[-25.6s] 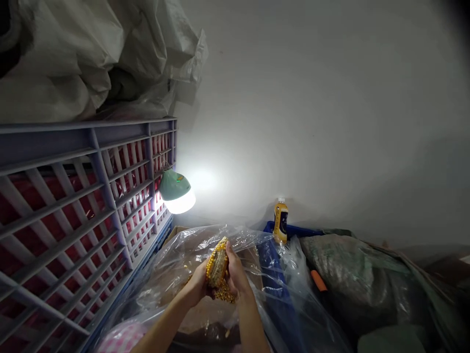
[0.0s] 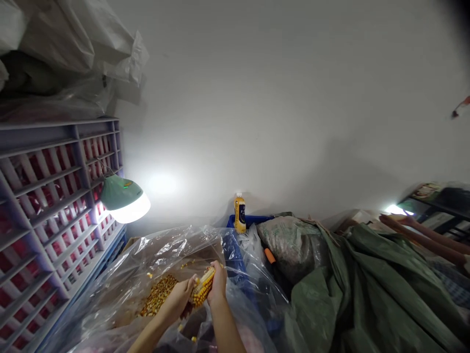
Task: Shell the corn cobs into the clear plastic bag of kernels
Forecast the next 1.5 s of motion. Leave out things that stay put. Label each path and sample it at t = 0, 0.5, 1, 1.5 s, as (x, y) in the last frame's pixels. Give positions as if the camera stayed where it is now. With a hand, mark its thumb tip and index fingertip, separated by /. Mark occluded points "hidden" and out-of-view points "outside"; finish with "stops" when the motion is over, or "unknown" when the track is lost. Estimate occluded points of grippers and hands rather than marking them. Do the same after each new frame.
yellow corn cob: (203, 287) (199, 293) (195, 295) (192, 295)
left hand: (196, 277)/(198, 294) (198, 274)/(200, 296) (196, 271)/(203, 284) (193, 265)/(202, 282)
right hand: (212, 264)/(213, 267) (206, 267)/(208, 270) (210, 258)/(202, 271) (197, 262)/(195, 270)

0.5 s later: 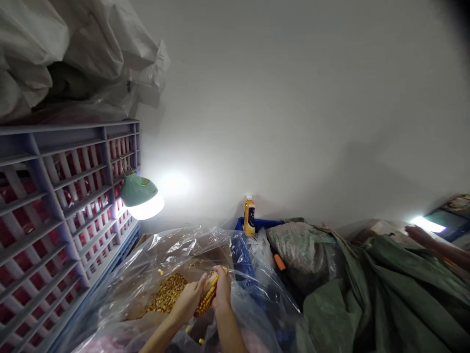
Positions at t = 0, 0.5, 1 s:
left hand: (208, 274)/(209, 297) (207, 270)/(212, 285) (203, 265)/(211, 283)
right hand: (216, 268)/(217, 270) (220, 259)/(212, 272) (207, 261)/(205, 270)

